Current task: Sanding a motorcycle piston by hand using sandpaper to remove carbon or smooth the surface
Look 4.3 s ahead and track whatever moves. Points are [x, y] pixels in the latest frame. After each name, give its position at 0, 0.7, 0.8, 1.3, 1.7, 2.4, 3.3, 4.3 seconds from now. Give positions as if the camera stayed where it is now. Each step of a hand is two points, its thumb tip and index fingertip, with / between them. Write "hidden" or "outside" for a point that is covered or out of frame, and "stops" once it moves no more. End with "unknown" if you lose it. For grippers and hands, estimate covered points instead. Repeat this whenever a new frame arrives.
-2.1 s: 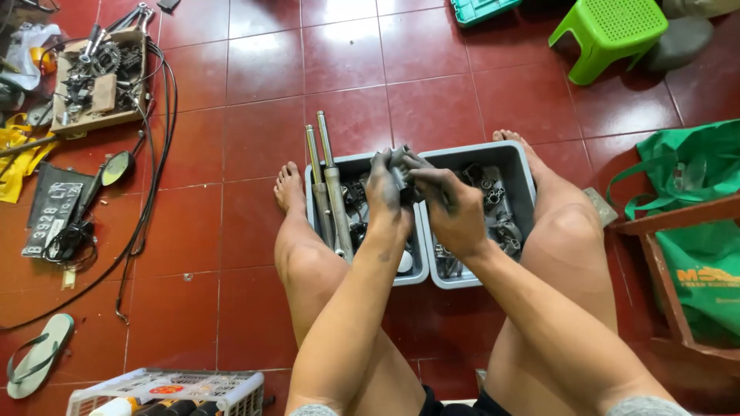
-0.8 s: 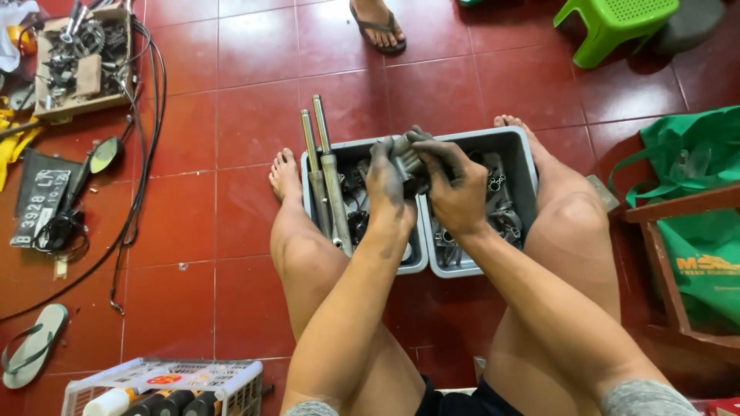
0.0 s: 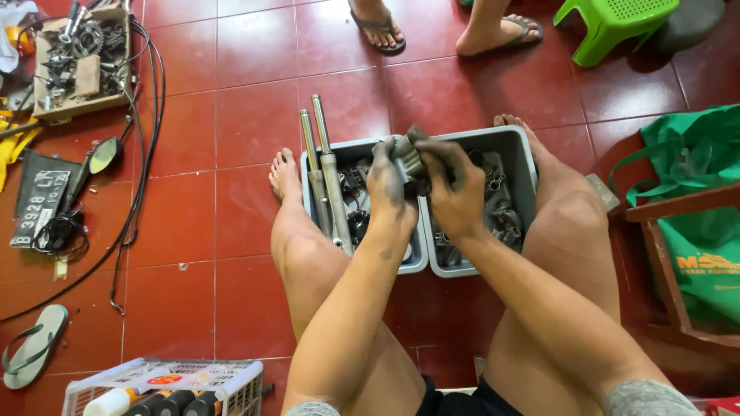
grey metal carburetor body: [407, 163] [407, 166] [402, 163] [396, 154] [408, 155] [384, 161] [355, 151] [411, 149]
dark sandpaper piece: [436, 166] [439, 172] [437, 177] [449, 174] [453, 165] [417, 190] [431, 210] [466, 158]
left hand: [385, 136]/[400, 143] [387, 139]/[400, 145] [380, 136]/[395, 141] [369, 135]/[386, 139] [383, 128]/[398, 131] [359, 139]/[366, 144] [350, 125]/[363, 132] [375, 123]/[388, 136]
right hand: [423, 153]/[412, 146] [421, 155]/[410, 150] [419, 165]/[409, 160] [428, 160]/[419, 153] [433, 149]/[428, 143] [403, 183]/[394, 180] [409, 211]/[401, 209] [460, 149]/[453, 135]

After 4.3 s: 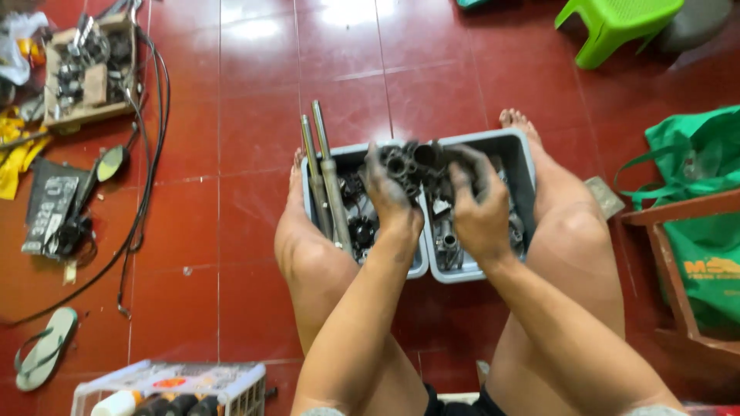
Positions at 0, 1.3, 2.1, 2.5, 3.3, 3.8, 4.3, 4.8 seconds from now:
grey metal carburetor body: [409, 164] [378, 168] [427, 190] [420, 190] [426, 189] [414, 178] [378, 164] [395, 167]
dark sandpaper piece: [462, 173] [474, 168] [468, 203] [466, 205] [461, 199] [488, 149] stops
left hand: [373, 140]/[386, 152] [332, 135]/[367, 121] [404, 177]/[443, 152] [406, 175]/[431, 149] [405, 174]/[438, 157] [375, 137]/[409, 145] [304, 130]/[356, 136] [355, 134]/[388, 137]
right hand: [456, 165]/[449, 151] [483, 173]/[478, 160] [460, 179]/[435, 181] [438, 197]/[434, 191] [447, 185]/[433, 191] [487, 142]/[484, 135] [488, 138]/[497, 145] [493, 137]/[488, 141]

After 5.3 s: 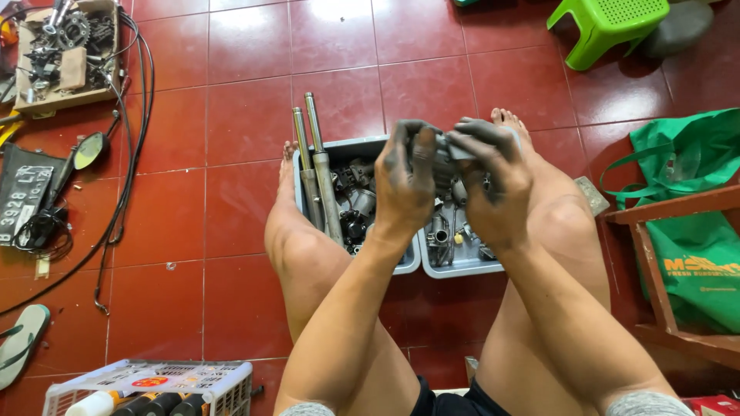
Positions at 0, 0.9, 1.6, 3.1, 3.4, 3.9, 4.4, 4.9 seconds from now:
grey metal carburetor body: [441, 159] [390, 145] [408, 134] [402, 156] [410, 152] [411, 159] [401, 156] [379, 144]
dark sandpaper piece: [467, 162] [460, 149] [495, 129] [426, 169] [437, 171] [438, 166] [426, 176] [458, 162]
left hand: [429, 132]/[440, 139] [342, 111]/[384, 123] [411, 132]/[407, 103] [381, 116]/[408, 132] [393, 126]/[408, 142] [402, 134]/[406, 133] [379, 133]/[398, 145] [335, 117]/[375, 113]
right hand: [460, 152]/[448, 135] [457, 157]/[455, 157] [478, 126]/[492, 120] [413, 170]/[404, 140] [422, 171]/[412, 140] [422, 159]/[410, 129] [415, 176]/[405, 150] [445, 164]/[440, 173]

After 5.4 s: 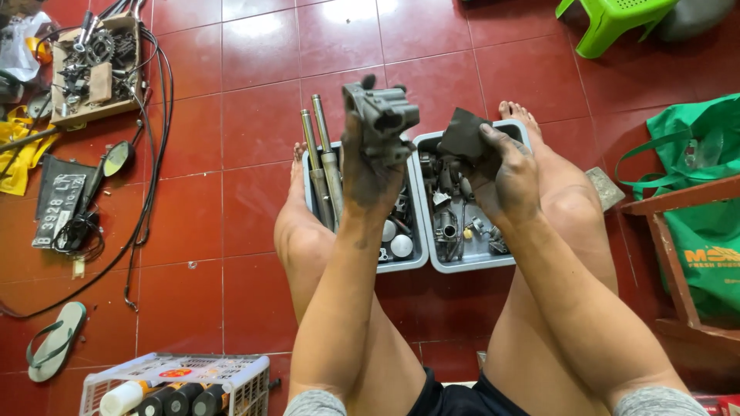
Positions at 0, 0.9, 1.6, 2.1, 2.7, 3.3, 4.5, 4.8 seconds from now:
grey metal carburetor body: [383, 119] [411, 143] [414, 150] [413, 147] [413, 146] [351, 127] [397, 139] [383, 135]
dark sandpaper piece: [465, 135] [434, 127] [433, 129] [436, 134] [436, 134] [473, 133] [404, 149] [384, 140]
left hand: [339, 95]/[375, 90] [437, 154]/[414, 102] [437, 170]/[400, 98] [426, 164]/[394, 96] [426, 155]/[388, 91] [332, 112]/[339, 105] [377, 118]/[393, 123] [346, 118]/[371, 113]
right hand: [489, 125]/[477, 129] [432, 142]/[422, 127] [430, 150]/[418, 139] [429, 159]/[414, 143] [430, 159]/[417, 142] [499, 123]/[493, 119] [406, 174]/[386, 162] [404, 180]/[385, 164]

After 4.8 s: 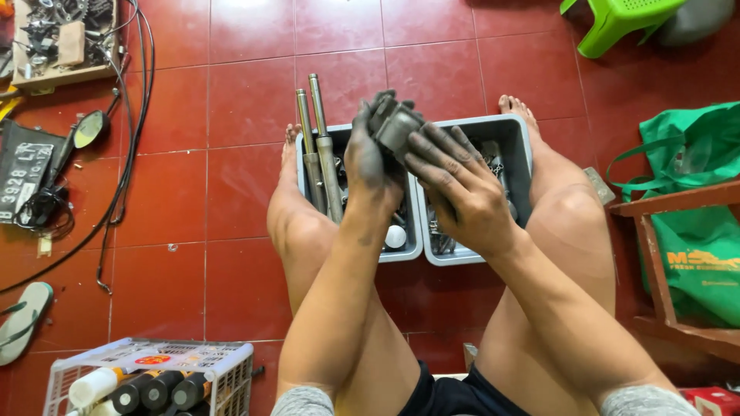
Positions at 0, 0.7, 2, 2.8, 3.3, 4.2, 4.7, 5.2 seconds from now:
grey metal carburetor body: [393, 125] [415, 131] [396, 133] [396, 149] [428, 141] [400, 149] [402, 143] [423, 169]
dark sandpaper piece: [401, 131] [436, 157] [415, 130] [419, 142] [520, 150] [489, 137] [490, 151] [488, 159]
metal carburetor part with yellow float: [473, 226] [473, 226] [473, 226] [473, 226] [473, 226] [453, 120] [415, 112] [430, 169]
left hand: [356, 105]/[383, 101] [379, 118]/[423, 109] [357, 95]/[399, 104] [385, 105]/[406, 113] [415, 116]/[432, 121] [383, 142]/[389, 141] [415, 131]/[389, 132] [421, 135]/[416, 150]
right hand: [418, 173]/[400, 156] [412, 171]/[417, 155] [412, 172]/[412, 145] [410, 175]/[414, 150] [516, 159]/[521, 157] [464, 147]/[472, 139] [447, 161]/[461, 118] [479, 202]/[435, 188]

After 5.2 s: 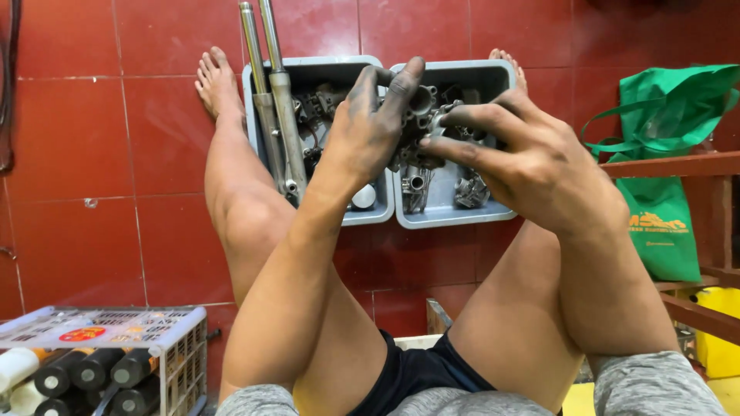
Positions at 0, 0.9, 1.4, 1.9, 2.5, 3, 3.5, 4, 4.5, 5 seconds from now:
grey metal carburetor body: [412, 118] [402, 89] [392, 98] [378, 92] [381, 95] [388, 99] [385, 99] [384, 99] [381, 97] [390, 108]
dark sandpaper piece: [491, 109] [485, 127] [465, 116] [466, 127] [450, 127] hidden hidden hidden hidden hidden
metal carburetor part with yellow float: [439, 124] [433, 103] [421, 101] [406, 102] [412, 104] [417, 108] [414, 111] [412, 108] [412, 108] [417, 114]
left hand: [414, 73]/[403, 94] [441, 85]/[419, 52] [411, 67]/[402, 62] [392, 59]/[383, 60] [403, 69]/[384, 66] [411, 72]/[392, 68] [397, 74]/[386, 74] [401, 65]/[386, 65] [417, 67]/[382, 63] [406, 70]/[397, 76]
right hand: [473, 160]/[426, 142] [416, 132]/[437, 93] [405, 116]/[414, 88] [419, 121]/[422, 113] [421, 125]/[423, 108] [425, 119]/[439, 137] [422, 120]/[438, 137] [419, 124]/[431, 134] [421, 104]/[424, 138] [428, 137]/[430, 118]

